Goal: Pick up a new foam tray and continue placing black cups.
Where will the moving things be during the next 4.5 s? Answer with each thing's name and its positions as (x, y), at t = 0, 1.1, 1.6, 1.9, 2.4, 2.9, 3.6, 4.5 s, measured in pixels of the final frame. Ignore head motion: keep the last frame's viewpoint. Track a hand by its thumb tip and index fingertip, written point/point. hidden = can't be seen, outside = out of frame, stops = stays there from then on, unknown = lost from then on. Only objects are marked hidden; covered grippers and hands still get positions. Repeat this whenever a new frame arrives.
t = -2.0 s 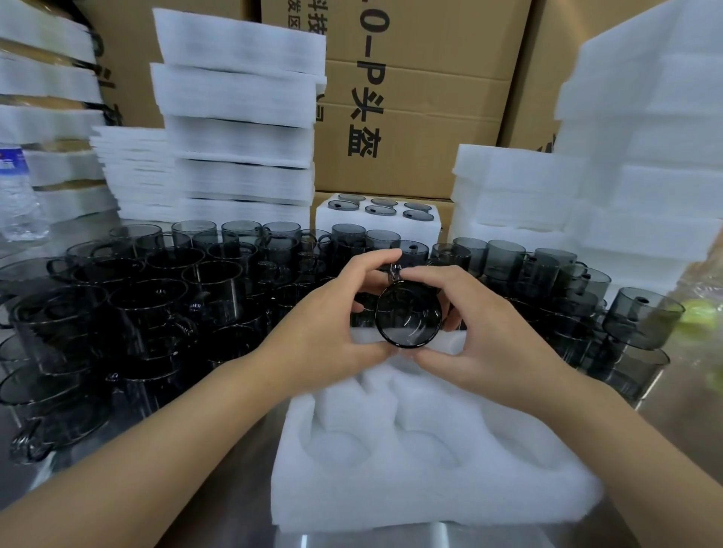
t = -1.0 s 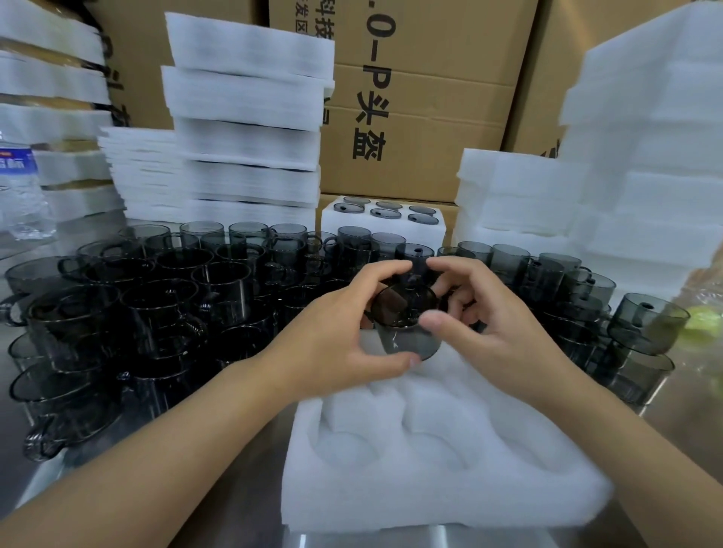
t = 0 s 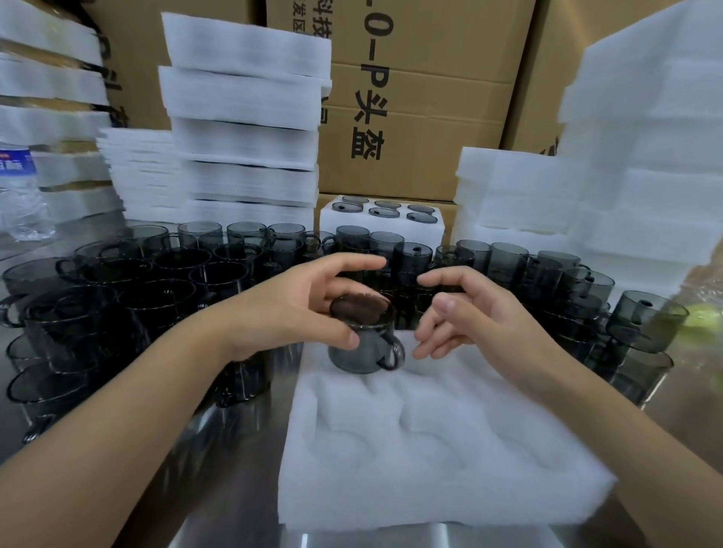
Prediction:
smoky black glass cup: (363, 333) (350, 343) (354, 361) stops
smoky black glass cup: (159, 308) (159, 308) (159, 308) (159, 308) (159, 308) (159, 308) (144, 322) (448, 319)
left hand: (355, 345)/(388, 267) (344, 368)/(396, 342) (380, 346)/(409, 332) (385, 351)/(415, 331) (403, 371)/(418, 328) (381, 332)/(382, 293) (152, 313)/(183, 293) (435, 325)/(461, 274)
right hand: (429, 298)/(416, 279) (422, 312)/(405, 292) (419, 314)/(403, 300) (417, 317)/(401, 308) (414, 321)/(401, 329) (412, 322)/(404, 339) (415, 332)/(405, 344) (444, 272)/(419, 286)

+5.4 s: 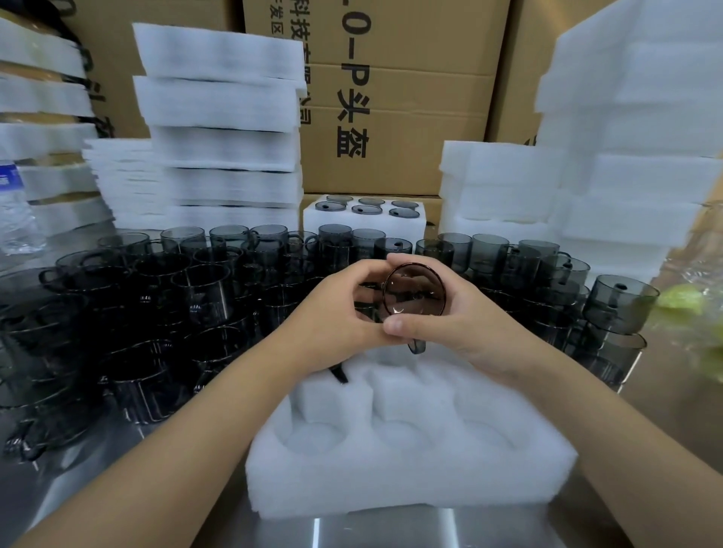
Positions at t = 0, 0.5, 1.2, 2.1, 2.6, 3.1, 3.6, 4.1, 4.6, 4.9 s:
smoky black glass cup: (415, 296) (412, 297) (399, 326) (392, 338) (390, 341) stops
smoky black glass cup: (620, 304) (620, 304) (620, 304) (620, 304) (620, 304) (620, 304) (620, 304) (616, 300) (612, 296) (493, 255)
left hand: (413, 339)/(410, 271) (413, 337)/(413, 274) (420, 347)/(408, 295) (399, 331)/(424, 312) (390, 350)/(411, 319) (389, 359)/(385, 326) (388, 357)/(389, 331) (385, 357)/(389, 336) (388, 359)/(389, 337) (389, 359)/(387, 322)
right hand: (386, 324)/(383, 255) (402, 287)/(384, 260) (388, 316)/(374, 289) (384, 309)/(375, 293) (391, 307)/(381, 303) (394, 314)/(410, 335) (390, 314)/(414, 333) (559, 254)/(574, 239) (612, 289)/(602, 274) (501, 259)/(514, 258)

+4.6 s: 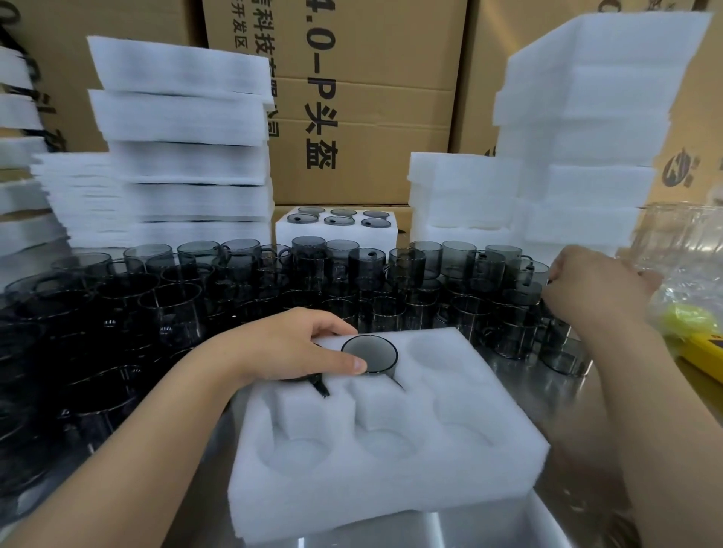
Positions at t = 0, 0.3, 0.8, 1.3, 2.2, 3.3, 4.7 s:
smoky black glass cup: (571, 296) (461, 263) (357, 300) (366, 306) (396, 285) (436, 337) (426, 349)
left hand: (367, 369)/(367, 347) (369, 370)/(365, 332) (389, 341)/(353, 245) (374, 341)/(350, 287) (374, 308)/(393, 305) (375, 332)/(397, 333) (376, 339)/(395, 339)
right hand: (570, 289)/(561, 275) (470, 265)/(481, 264) (388, 315)/(392, 323) (356, 353)/(372, 255) (390, 304)/(393, 236) (440, 341)/(394, 306) (426, 364)/(405, 345)

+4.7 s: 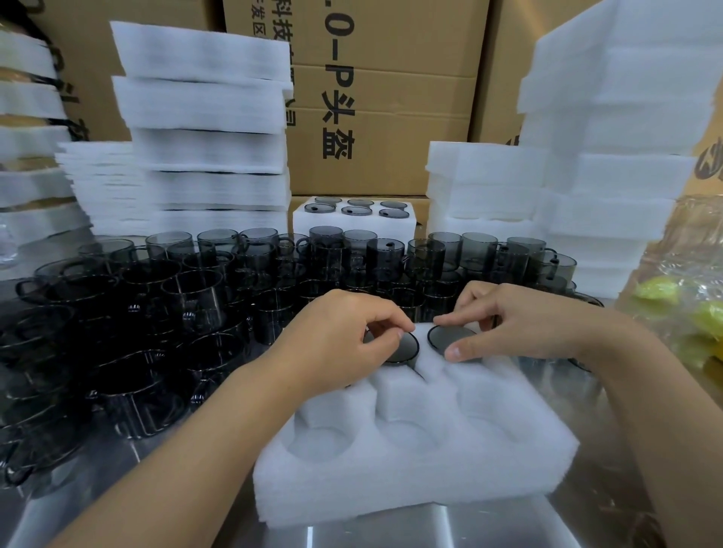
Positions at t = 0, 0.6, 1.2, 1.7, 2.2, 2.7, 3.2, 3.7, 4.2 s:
smoky black glass cup: (551, 273) (546, 285) (564, 274) (400, 269) (395, 291) (397, 289) (389, 309) (297, 372) (308, 400)
left hand: (396, 329)/(416, 330) (396, 330)/(416, 334) (396, 332)/(416, 338) (398, 320)/(366, 224) (398, 324)/(372, 257) (397, 329)/(380, 237) (407, 369)/(413, 257) (278, 371)/(354, 314) (292, 343)/(338, 329)
right hand: (450, 356)/(426, 336) (508, 283)/(511, 268) (547, 267)/(551, 258) (416, 292)/(416, 286) (401, 325)/(397, 249) (395, 327)/(397, 253) (397, 348)/(383, 263) (305, 417)/(306, 331) (324, 439)/(272, 347)

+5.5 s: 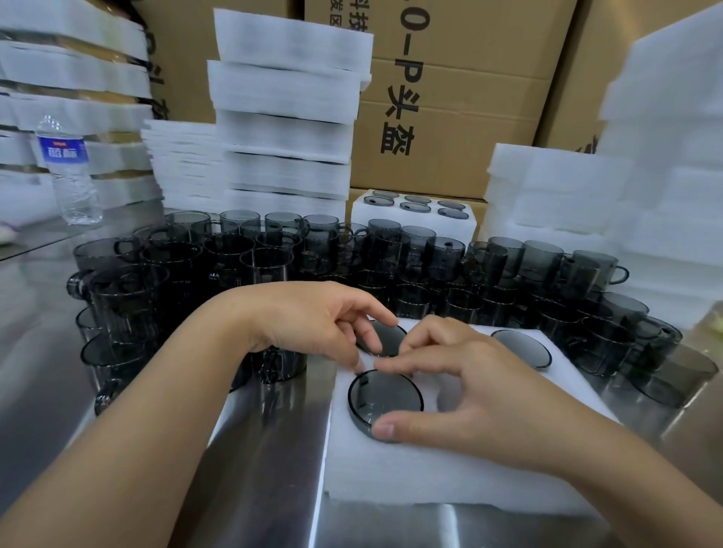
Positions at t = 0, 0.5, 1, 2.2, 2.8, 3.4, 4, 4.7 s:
smoky black glass cup: (267, 268) (267, 268) (267, 268) (444, 281) (462, 285) (480, 290) (491, 391) (492, 397)
left hand: (362, 369)/(404, 327) (368, 344)/(412, 325) (412, 336)/(420, 341) (449, 311)/(435, 305) (460, 328)/(416, 267) (457, 301)/(425, 241) (402, 325)/(447, 308) (429, 336)/(450, 314)
right hand: (377, 441)/(356, 371) (379, 443)/(356, 369) (371, 433)/(359, 363) (480, 258)/(453, 270) (469, 280)/(453, 280) (444, 295)/(468, 254) (469, 404)/(455, 344) (476, 416)/(459, 353)

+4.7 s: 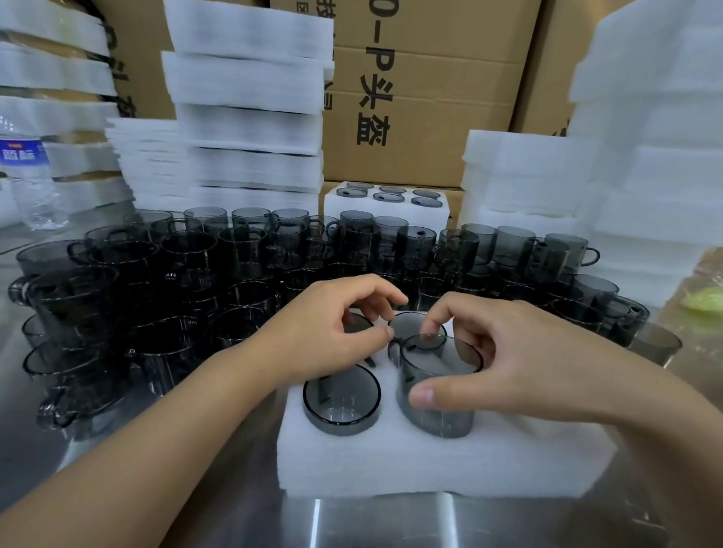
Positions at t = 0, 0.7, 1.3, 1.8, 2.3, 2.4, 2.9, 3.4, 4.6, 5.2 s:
smoky black glass cup: (438, 384) (436, 393) (437, 401) stops
smoky black glass cup: (547, 261) (547, 261) (547, 261) (547, 261) (547, 261) (551, 261) (552, 263) (558, 261) (418, 269) (416, 280)
left hand: (392, 326)/(412, 303) (407, 345)/(410, 326) (415, 400)/(431, 331) (415, 402)/(428, 338) (415, 403)/(427, 342) (415, 404)/(424, 348) (421, 373)/(410, 350) (394, 336)/(358, 339) (398, 290)/(403, 247) (381, 282)/(398, 218)
right hand: (418, 404)/(415, 341) (420, 452)/(410, 359) (403, 340)/(413, 334) (469, 260)/(473, 267) (534, 267)/(541, 253) (536, 272)/(550, 244) (541, 275)/(558, 250) (547, 270)/(562, 255) (408, 316)/(413, 241) (395, 333)/(402, 238)

